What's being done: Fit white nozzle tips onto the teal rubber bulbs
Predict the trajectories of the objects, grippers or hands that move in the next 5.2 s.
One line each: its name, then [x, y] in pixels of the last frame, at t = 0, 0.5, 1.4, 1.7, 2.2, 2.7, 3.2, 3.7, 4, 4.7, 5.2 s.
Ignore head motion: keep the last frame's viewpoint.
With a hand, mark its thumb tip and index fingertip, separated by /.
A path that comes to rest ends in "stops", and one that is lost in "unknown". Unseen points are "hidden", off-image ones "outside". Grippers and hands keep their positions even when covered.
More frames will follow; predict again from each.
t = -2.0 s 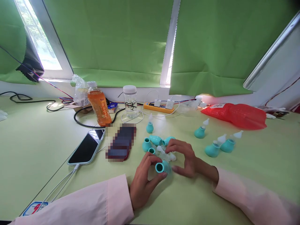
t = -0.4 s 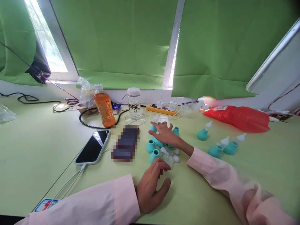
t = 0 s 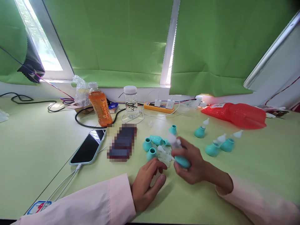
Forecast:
teal rubber bulb: [182, 162] [174, 183] [178, 159] [177, 148] [174, 176] [173, 176] [171, 181] [173, 183] [172, 181] stops
white nozzle tip: [172, 139] [159, 177] [162, 150] [161, 149] [161, 149] hidden hidden hidden hidden hidden hidden
clear plastic connector: [176, 146] [165, 179] [173, 146] [174, 138] [163, 174] [161, 168] [162, 168] [163, 174] [163, 175] [162, 170] [161, 169]
left hand: [165, 176]/[167, 175] [158, 162]/[159, 181] [169, 169]/[170, 173] [169, 170]/[169, 174] [168, 171]/[162, 171] [169, 174]/[167, 168] [167, 175]/[166, 170] [169, 179]/[168, 174] [169, 180]/[169, 177] [168, 176]/[166, 173] [168, 175]/[167, 174]
right hand: [175, 160]/[171, 157] [172, 193]/[167, 192] [168, 157]/[167, 152] [169, 149]/[167, 142] [173, 181]/[165, 182] [171, 170]/[166, 165] [170, 170]/[167, 168] [172, 176]/[169, 178] [173, 176]/[172, 180] [171, 172]/[168, 173] [171, 170]/[167, 173]

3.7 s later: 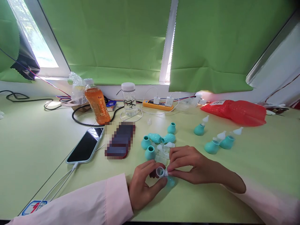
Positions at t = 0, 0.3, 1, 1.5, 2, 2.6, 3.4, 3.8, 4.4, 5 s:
teal rubber bulb: [171, 181] [170, 180] [169, 179] [169, 179] [167, 173] [169, 164] [175, 181] [181, 155] [184, 133] [180, 133]
clear plastic connector: [161, 173] [161, 173] [160, 168] [159, 168] [156, 161] [155, 165] [160, 180] [162, 182] [163, 167] [165, 160]
left hand: [167, 177]/[166, 173] [167, 179]/[167, 175] [166, 174]/[164, 171] [166, 174]/[165, 172] [162, 166]/[160, 165] [161, 168]/[159, 167] [167, 179]/[159, 190] [167, 181]/[166, 185] [159, 175]/[171, 171] [163, 178]/[171, 171]
right hand: [170, 175]/[167, 176] [171, 174]/[170, 178] [169, 171]/[166, 172] [169, 169]/[164, 171] [175, 174]/[175, 178] [167, 148]/[165, 149] [171, 187]/[178, 187] [173, 168]/[176, 163] [181, 134]/[181, 130] [209, 132]/[210, 120]

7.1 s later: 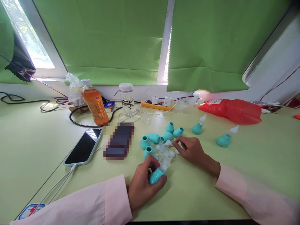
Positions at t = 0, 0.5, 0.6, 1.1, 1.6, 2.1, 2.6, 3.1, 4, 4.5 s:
teal rubber bulb: [156, 176] [155, 185] [155, 185] [163, 189] [166, 190] stops
clear plastic connector: [165, 164] [161, 167] [161, 165] [161, 166] [161, 168] stops
left hand: [164, 176]/[160, 170] [157, 169]/[160, 162] [158, 168]/[161, 165] [165, 172]/[159, 169] [167, 175]/[161, 164] [168, 175]/[161, 166] [168, 177]/[161, 166] [167, 178]/[160, 166] [167, 177]/[159, 167] [167, 176]/[158, 168]
right hand: [173, 145]/[177, 147] [167, 169]/[162, 165] [168, 168]/[163, 165] [172, 168]/[166, 171] [169, 172]/[165, 173] [168, 172]/[165, 173] [167, 171]/[166, 172] [170, 171]/[168, 174] [169, 172]/[165, 171] [171, 171]/[169, 174]

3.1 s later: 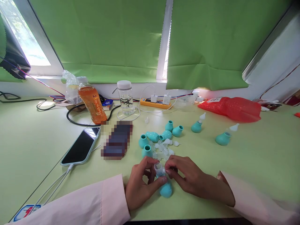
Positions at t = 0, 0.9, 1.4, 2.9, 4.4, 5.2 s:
teal rubber bulb: [165, 189] [165, 188] [165, 188] [169, 174] [167, 169] [166, 168]
clear plastic connector: [160, 170] [159, 169] [159, 168] [158, 171] [157, 168] [154, 166]
left hand: [166, 178]/[159, 165] [166, 176]/[158, 166] [166, 175]/[157, 167] [165, 176]/[161, 171] [162, 171]/[159, 166] [161, 169]/[156, 163]
right hand: [168, 171]/[167, 173] [168, 172]/[164, 171] [170, 171]/[168, 173] [175, 153]/[170, 156] [170, 153]/[170, 156] [175, 145]/[179, 153]

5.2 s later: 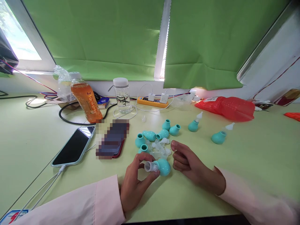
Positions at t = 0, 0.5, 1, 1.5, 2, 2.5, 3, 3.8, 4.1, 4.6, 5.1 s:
teal rubber bulb: [163, 167] [163, 167] [165, 172] [166, 171] [169, 170] [174, 180] [175, 181] [181, 160] [180, 139] [184, 135] [185, 136]
clear plastic connector: [151, 166] [151, 167] [155, 171] [154, 171] [154, 177] [158, 196] [158, 197] [159, 200] [161, 176] [160, 169] [158, 162]
left hand: [157, 169]/[153, 163] [158, 170]/[153, 164] [158, 175]/[156, 168] [159, 175]/[154, 169] [163, 179]/[158, 180] [169, 190]/[158, 189] [166, 185]/[158, 188] [164, 206]/[159, 200] [161, 179]/[161, 171] [155, 171]/[157, 170] [160, 174]/[161, 172]
right hand: [172, 144]/[176, 153] [177, 155]/[176, 146] [179, 161]/[177, 150] [176, 173]/[181, 161] [168, 174]/[159, 168] [171, 193]/[161, 190] [176, 197]/[162, 192] [176, 173]/[174, 163] [177, 143]/[176, 136] [182, 137]/[182, 134] [183, 150]/[188, 147]

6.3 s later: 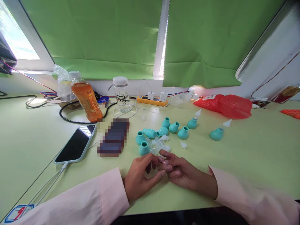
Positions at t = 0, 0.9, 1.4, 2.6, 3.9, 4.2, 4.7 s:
teal rubber bulb: [192, 124] [192, 124] [192, 124] [170, 180] [180, 175] [182, 166] [187, 142]
white nozzle tip: [198, 113] [198, 113] [198, 113] [160, 180] [166, 171] [169, 166] [176, 138]
left hand: [164, 172]/[158, 170] [160, 168]/[160, 164] [158, 171]/[161, 173] [161, 171]/[154, 181] [167, 160]/[162, 180] [167, 158]/[164, 173] [166, 159]/[167, 160]
right hand: [166, 166]/[167, 157] [175, 163]/[174, 157] [206, 113]/[203, 114] [171, 191]/[172, 192] [174, 181]/[179, 184] [174, 170]/[173, 167] [176, 143]/[175, 137]

